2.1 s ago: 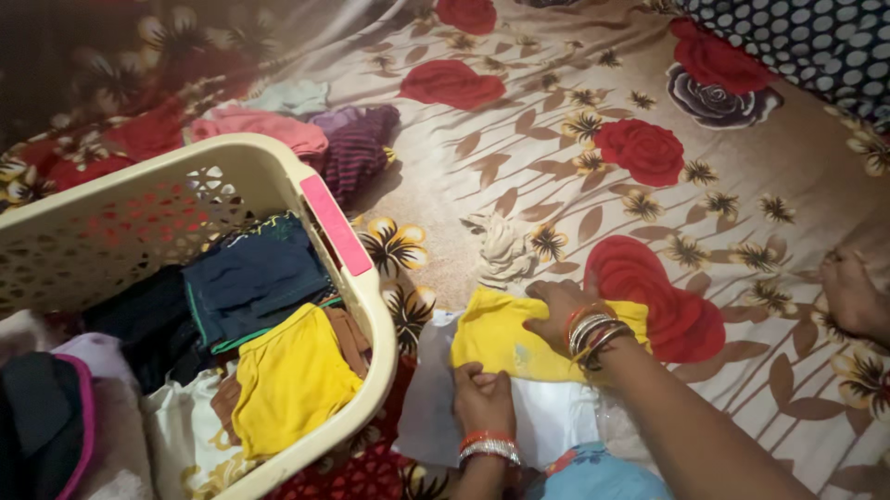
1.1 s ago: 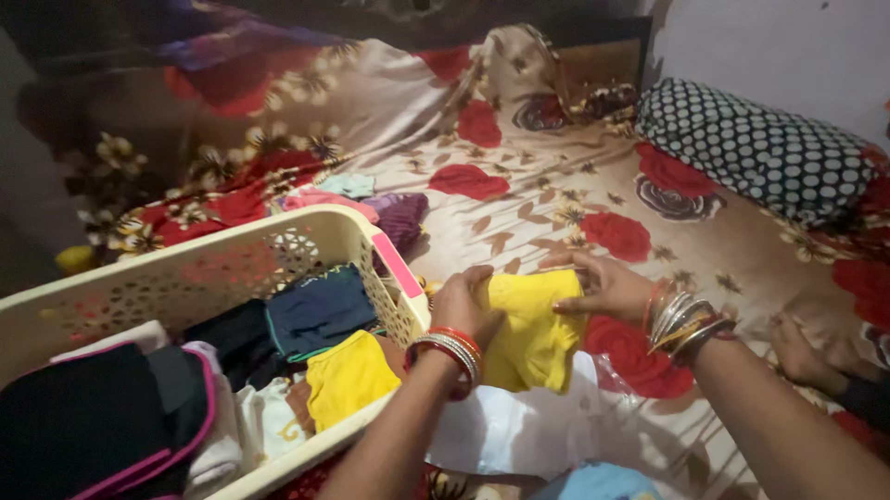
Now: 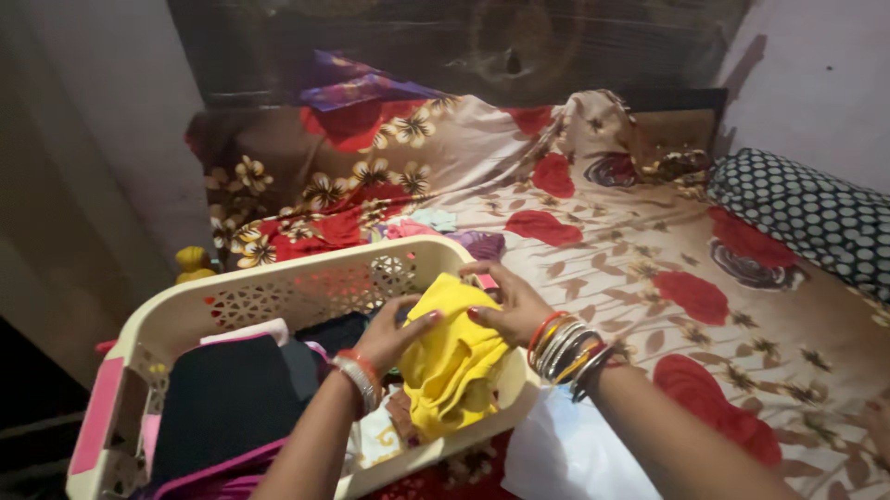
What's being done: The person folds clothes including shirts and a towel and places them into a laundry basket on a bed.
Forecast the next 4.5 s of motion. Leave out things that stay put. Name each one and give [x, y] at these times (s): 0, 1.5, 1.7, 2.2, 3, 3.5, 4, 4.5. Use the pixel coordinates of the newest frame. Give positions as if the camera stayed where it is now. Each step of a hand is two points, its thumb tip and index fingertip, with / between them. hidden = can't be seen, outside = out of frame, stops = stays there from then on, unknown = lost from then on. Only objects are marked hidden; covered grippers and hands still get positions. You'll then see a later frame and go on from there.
yellow folded garment: [451, 347] [446, 387] [447, 387] [450, 385] [446, 389] [455, 387] stops
white plastic bag: [577, 447] [577, 447] [577, 447] [577, 447] [577, 447] [577, 447] [607, 443] [591, 404]
left hand: [434, 313]/[421, 295] [451, 424]/[436, 374] [450, 430]/[435, 374] [457, 402]/[451, 342] [450, 426]/[443, 377] [552, 366]/[552, 347] [585, 479]/[581, 439] [652, 392]/[623, 351]
right hand: [470, 313]/[457, 274] [466, 414]/[463, 360] [466, 417]/[465, 361] [451, 414]/[463, 359] [447, 413]/[456, 366] [562, 353]/[560, 343] [639, 450]/[676, 422] [630, 366]/[633, 346]

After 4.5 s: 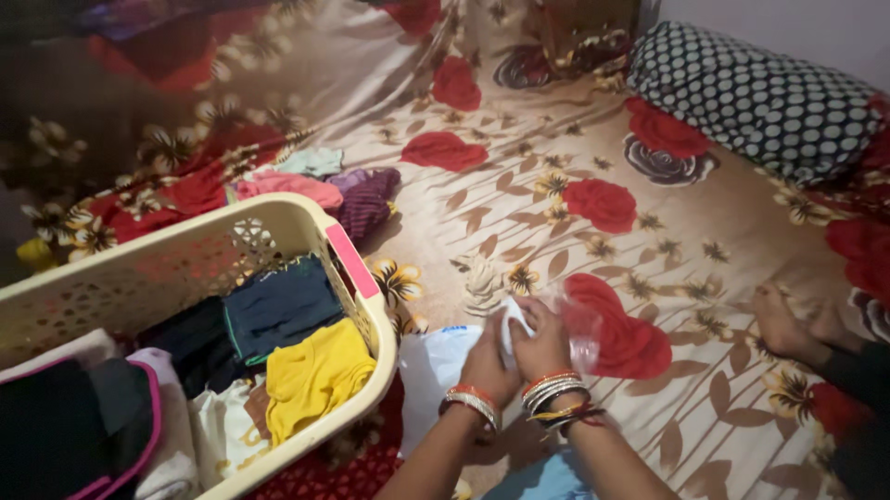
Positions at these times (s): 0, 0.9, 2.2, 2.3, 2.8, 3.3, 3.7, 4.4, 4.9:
white plastic bag: [466, 375] [464, 322] [396, 296] [391, 293] [276, 221] [183, 299] [253, 305] [285, 382] [255, 317]
left hand: [527, 350]/[500, 309] [451, 273]/[441, 269] [375, 270]/[334, 190] [370, 254]/[362, 208] [229, 126]/[227, 119] [112, 245]/[68, 256] [192, 315]/[171, 310] [295, 417]/[303, 370] [250, 313]/[251, 298]
right hand: [512, 321]/[516, 298] [501, 277]/[488, 279] [424, 222]/[375, 190] [414, 214]/[358, 189] [344, 192]/[357, 189] [266, 201]/[252, 198] [311, 259]/[327, 269] [371, 345]/[378, 336] [247, 224]/[263, 232]

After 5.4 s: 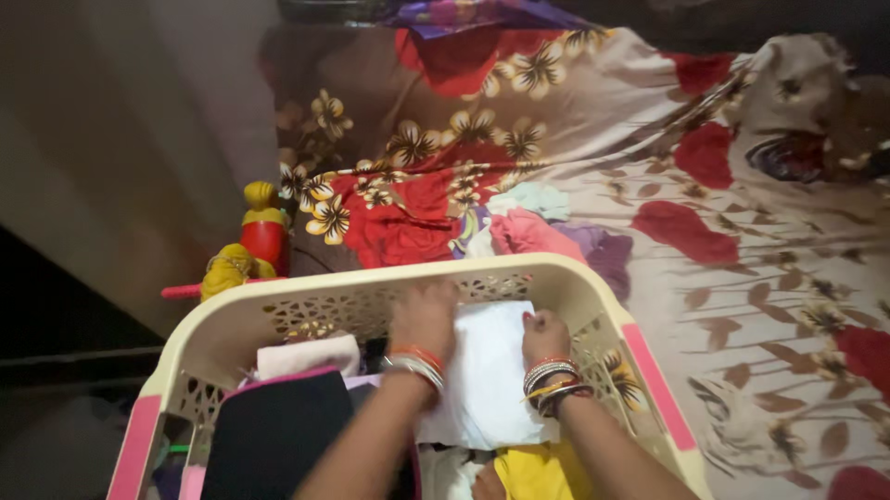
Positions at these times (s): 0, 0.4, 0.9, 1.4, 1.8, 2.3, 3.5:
white plastic bag: [480, 375] [450, 368] [449, 382] [455, 387] [458, 381] [456, 381] [302, 487]
left hand: [446, 313]/[448, 297] [494, 366]/[453, 306] [492, 390]/[447, 341] [478, 445]/[441, 397] [480, 456]/[449, 402] [486, 458]/[453, 396] outside
right hand: [526, 316]/[529, 325] [509, 324]/[512, 325] [493, 348]/[513, 321] [480, 423]/[499, 371] [518, 388]/[545, 374] [497, 403]/[498, 383] outside

